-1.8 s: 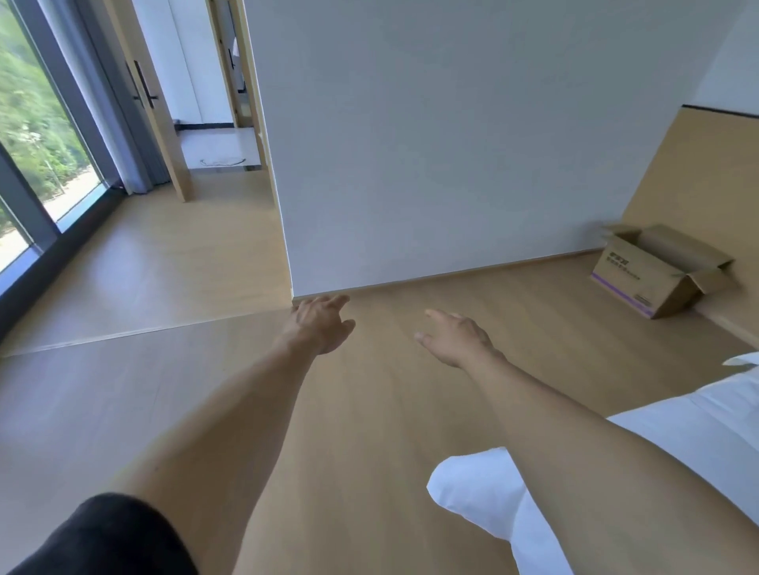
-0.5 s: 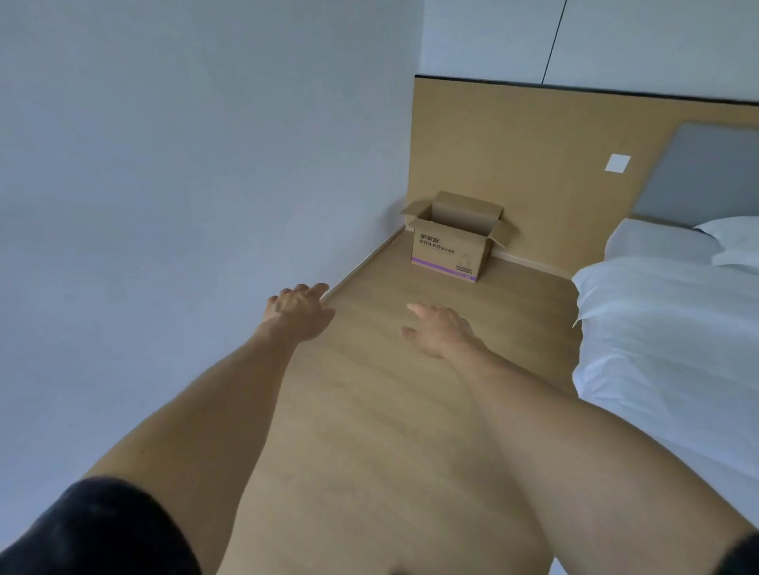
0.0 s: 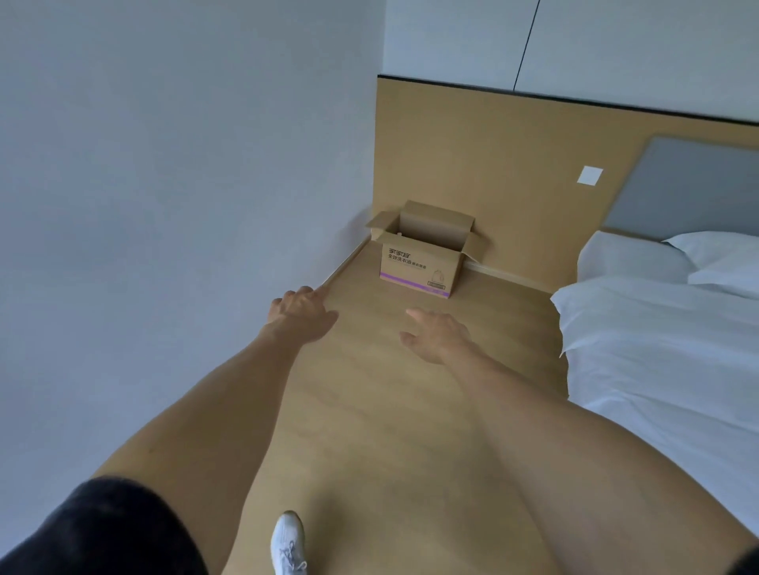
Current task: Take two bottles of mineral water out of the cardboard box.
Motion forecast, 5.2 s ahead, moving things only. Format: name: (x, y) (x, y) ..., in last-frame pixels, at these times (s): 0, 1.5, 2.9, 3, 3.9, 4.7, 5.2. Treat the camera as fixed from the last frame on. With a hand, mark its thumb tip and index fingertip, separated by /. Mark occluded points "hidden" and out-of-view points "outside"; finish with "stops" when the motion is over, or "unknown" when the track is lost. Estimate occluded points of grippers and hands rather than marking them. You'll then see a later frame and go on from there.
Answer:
clear water bottle with white cap and red-white label: hidden hidden (431, 252) (431, 252) (431, 252) (430, 267) (425, 260)
left hand: (333, 309)/(327, 288) (373, 167)/(374, 164) (423, 172)/(425, 172) (428, 175)/(428, 175) (425, 236)/(427, 237) (427, 266)/(430, 267) (423, 259)/(427, 260)
right hand: (400, 333)/(409, 311) (403, 184)/(409, 186) (442, 177)/(447, 179) (443, 181)/(447, 184) (443, 240)/(445, 243) (440, 270)/(440, 267) (440, 260)/(439, 260)

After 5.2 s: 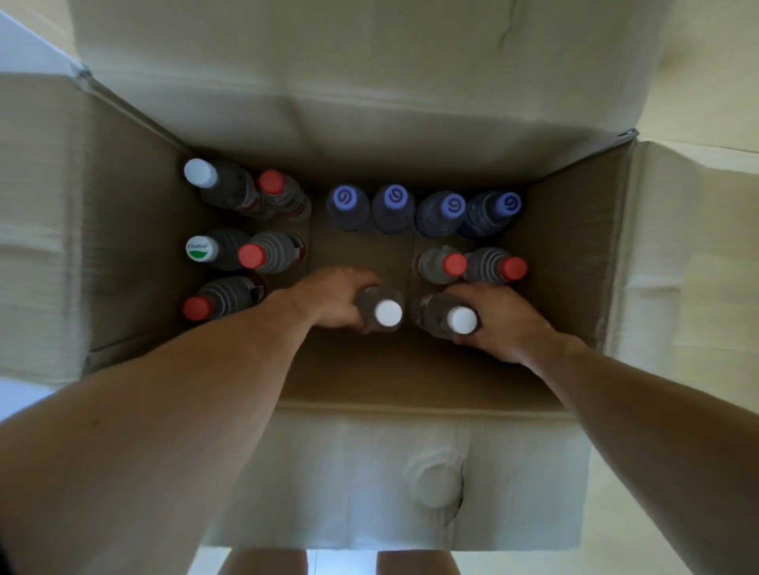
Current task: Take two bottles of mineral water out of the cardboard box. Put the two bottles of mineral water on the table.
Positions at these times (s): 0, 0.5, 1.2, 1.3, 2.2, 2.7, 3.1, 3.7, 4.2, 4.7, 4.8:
clear water bottle with white cap and red-white label: (378, 307) (355, 261) (125, 314) hidden hidden hidden hidden hidden hidden hidden hidden
clear water bottle with white cap and red-white label: (444, 315) (439, 294) (451, 331) (510, 351) hidden hidden hidden hidden hidden hidden hidden
left hand: (370, 332)/(384, 286) (357, 256)/(365, 223) unknown
right hand: (449, 336)/(440, 298) (466, 299)/(449, 254) unknown

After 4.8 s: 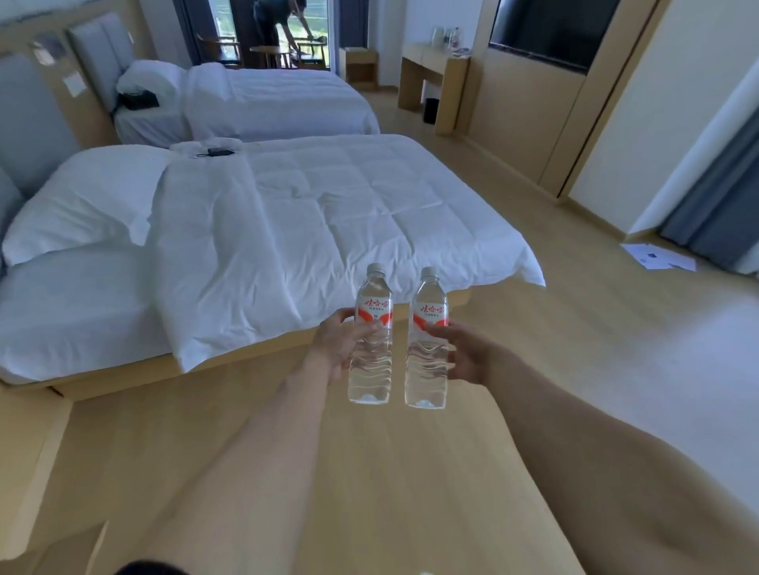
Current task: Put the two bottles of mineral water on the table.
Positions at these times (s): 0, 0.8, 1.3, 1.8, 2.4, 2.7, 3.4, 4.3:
clear water bottle with white cap and red-white label: (372, 337) (528, 277) (558, 243) (616, 231) (658, 215) (657, 200) (639, 167) (633, 147)
clear water bottle with white cap and red-white label: (427, 341) (572, 303) (600, 265) (654, 252) (696, 231) (694, 213) (671, 175) (658, 149)
left hand: (382, 327)/(368, 314) (542, 272)/(537, 256) (572, 236)/(567, 228) (628, 226)/(620, 218) (670, 210)/(660, 204) (668, 194)/(659, 191) (648, 162)/(640, 160) (640, 143)/(628, 141)
right hand: (418, 330)/(416, 327) (567, 294)/(566, 294) (597, 253)/(595, 259) (652, 242)/(649, 248) (694, 222)/(690, 228) (691, 204)/(687, 211) (669, 167)/(665, 174) (657, 144)/(653, 148)

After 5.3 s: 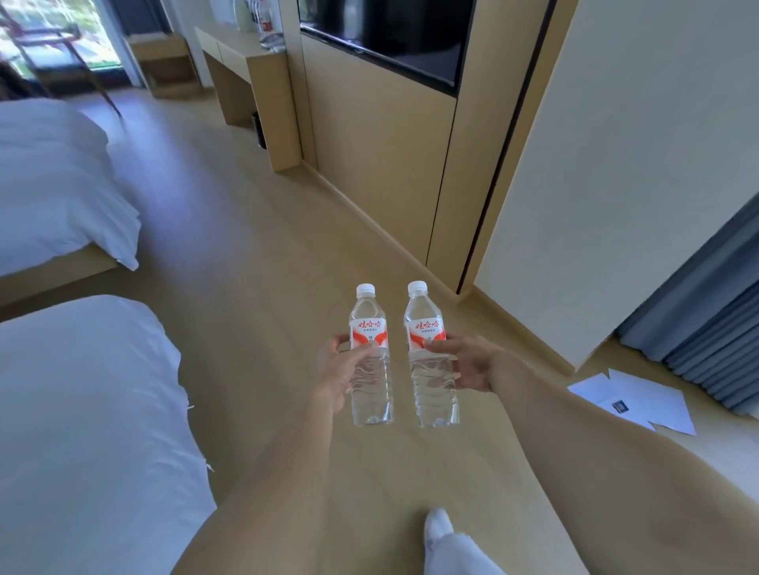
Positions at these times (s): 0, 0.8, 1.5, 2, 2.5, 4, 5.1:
clear water bottle with white cap and red-white label: (370, 357) (291, 229) (241, 180) (204, 151) (175, 128) (145, 79) (143, 57)
clear water bottle with white cap and red-white label: (429, 357) (321, 222) (264, 174) (225, 145) (194, 124) (160, 75) (158, 59)
left hand: (378, 347)/(364, 339) (296, 222)/(286, 220) (244, 171)/(235, 173) (206, 143)/(202, 146) (177, 117)/(168, 123) (146, 73)/(144, 75) (144, 48)/(142, 56)
right hand: (421, 350)/(418, 343) (313, 214)/(311, 219) (256, 167)/(258, 173) (216, 138)/(222, 146) (187, 117)/(189, 123) (152, 68)/(159, 76) (153, 53)/(156, 59)

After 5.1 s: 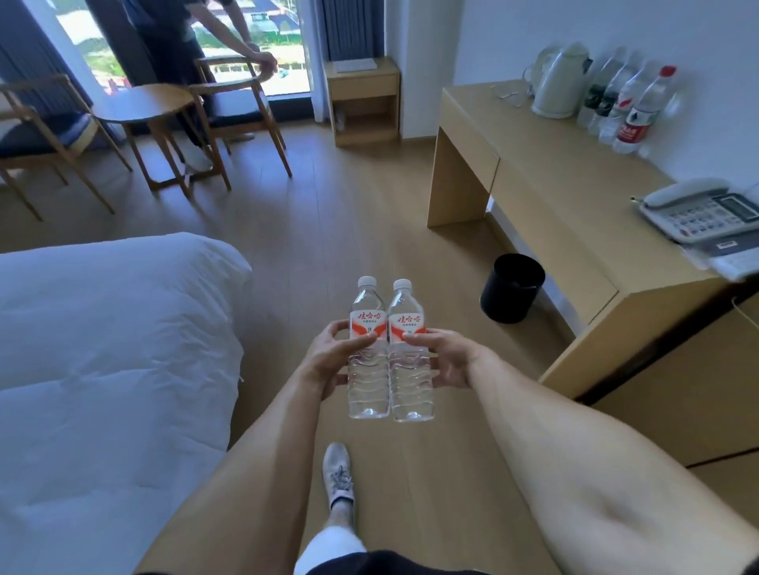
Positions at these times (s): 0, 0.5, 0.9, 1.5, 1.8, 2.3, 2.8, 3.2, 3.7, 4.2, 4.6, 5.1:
clear water bottle with white cap and red-white label: (368, 351) (359, 240) (375, 214) (438, 140) (490, 121) (571, 105) (598, 110) (616, 111) (625, 130) (624, 123) (627, 96) (625, 102)
clear water bottle with white cap and red-white label: (409, 353) (392, 248) (404, 221) (462, 149) (512, 134) (590, 125) (616, 126) (635, 126) (644, 141) (640, 141) (638, 128) (637, 124)
left hand: (381, 339)/(361, 325) (365, 230)/(358, 223) (380, 204)/(374, 200) (446, 128)/(439, 128) (496, 114)/(494, 113) (570, 110)/(585, 101) (589, 115)/(611, 110) (603, 118)/(629, 110) (611, 139)/(640, 120) (612, 132)/(639, 116) (639, 93)/(652, 82) (645, 93)/(659, 87)
right hand: (399, 343)/(399, 339) (382, 233)/(385, 237) (396, 204)/(399, 211) (459, 134)/(458, 140) (511, 119)/(512, 126) (584, 115)/(598, 120) (603, 120)/(632, 121) (617, 123)/(648, 121) (627, 139)/(658, 135) (620, 140)/(652, 134) (620, 128)/(655, 114) (646, 118)/(667, 106)

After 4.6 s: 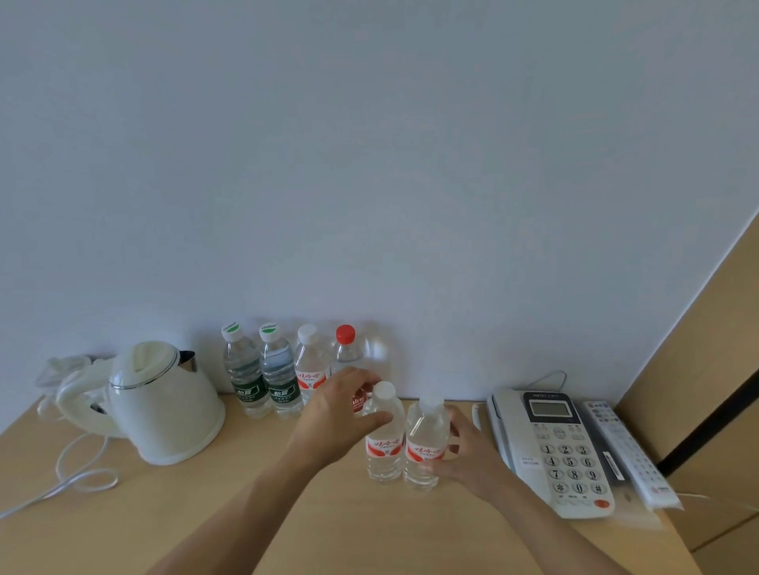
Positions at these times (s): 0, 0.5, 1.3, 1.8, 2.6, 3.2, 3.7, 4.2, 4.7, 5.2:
clear water bottle with white cap and red-white label: (384, 435) (384, 444) (388, 377) (390, 376) (382, 369) (381, 370) (379, 373) (374, 379) stops
clear water bottle with white cap and red-white label: (426, 442) (428, 460) (433, 449) (433, 432) (414, 362) (411, 366) (409, 371) (410, 381) stops
left hand: (390, 415)/(382, 385) (387, 401)/(387, 377) (387, 344)/(389, 323) (388, 344)/(390, 320) (386, 342)/(385, 317) (385, 342)/(384, 315) (385, 337)/(384, 317) (383, 325)/(378, 307) (382, 277)/(375, 263) (547, 329)/(541, 301)
right hand: (415, 469)/(423, 411) (431, 433)/(432, 399) (424, 430)/(430, 401) (427, 414)/(434, 390) (418, 358)/(423, 334) (419, 356)/(425, 338) (421, 346)/(426, 341) (437, 341)/(439, 328) (449, 299)/(456, 296) (614, 362)/(621, 355)

